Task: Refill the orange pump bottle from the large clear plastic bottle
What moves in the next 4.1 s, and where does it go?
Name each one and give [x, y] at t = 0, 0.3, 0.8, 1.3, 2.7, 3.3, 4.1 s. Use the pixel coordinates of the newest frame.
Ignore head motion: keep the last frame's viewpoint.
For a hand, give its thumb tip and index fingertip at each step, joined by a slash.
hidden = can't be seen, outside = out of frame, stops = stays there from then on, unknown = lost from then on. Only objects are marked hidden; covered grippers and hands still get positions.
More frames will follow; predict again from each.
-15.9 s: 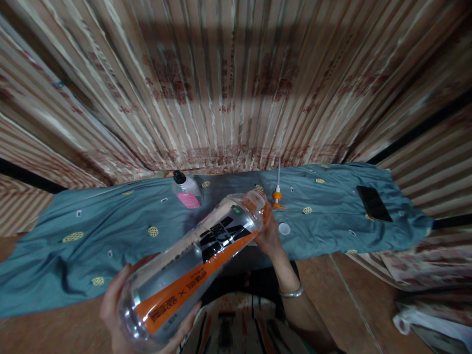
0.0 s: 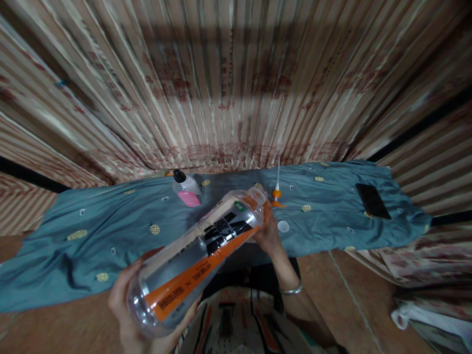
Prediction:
large clear plastic bottle with orange and silver label: hidden [195, 258] [192, 252] [192, 252] [191, 255] [191, 253] [194, 246]
right hand: [238, 217]/[250, 192] [236, 222]/[255, 191] [246, 229]/[266, 200] [236, 263]/[237, 231] [229, 241]/[224, 230] [229, 242]/[225, 230] [232, 239]/[225, 231]

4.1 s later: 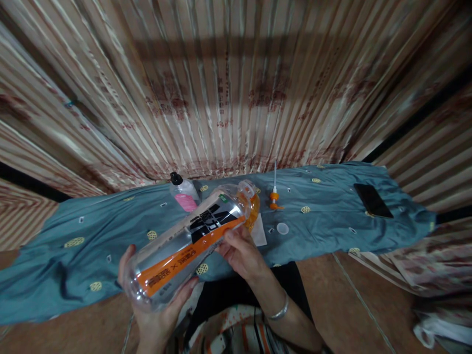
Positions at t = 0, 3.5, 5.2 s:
right hand: [223, 231]/[219, 228] [232, 222]/[249, 190] [230, 221]/[246, 192]

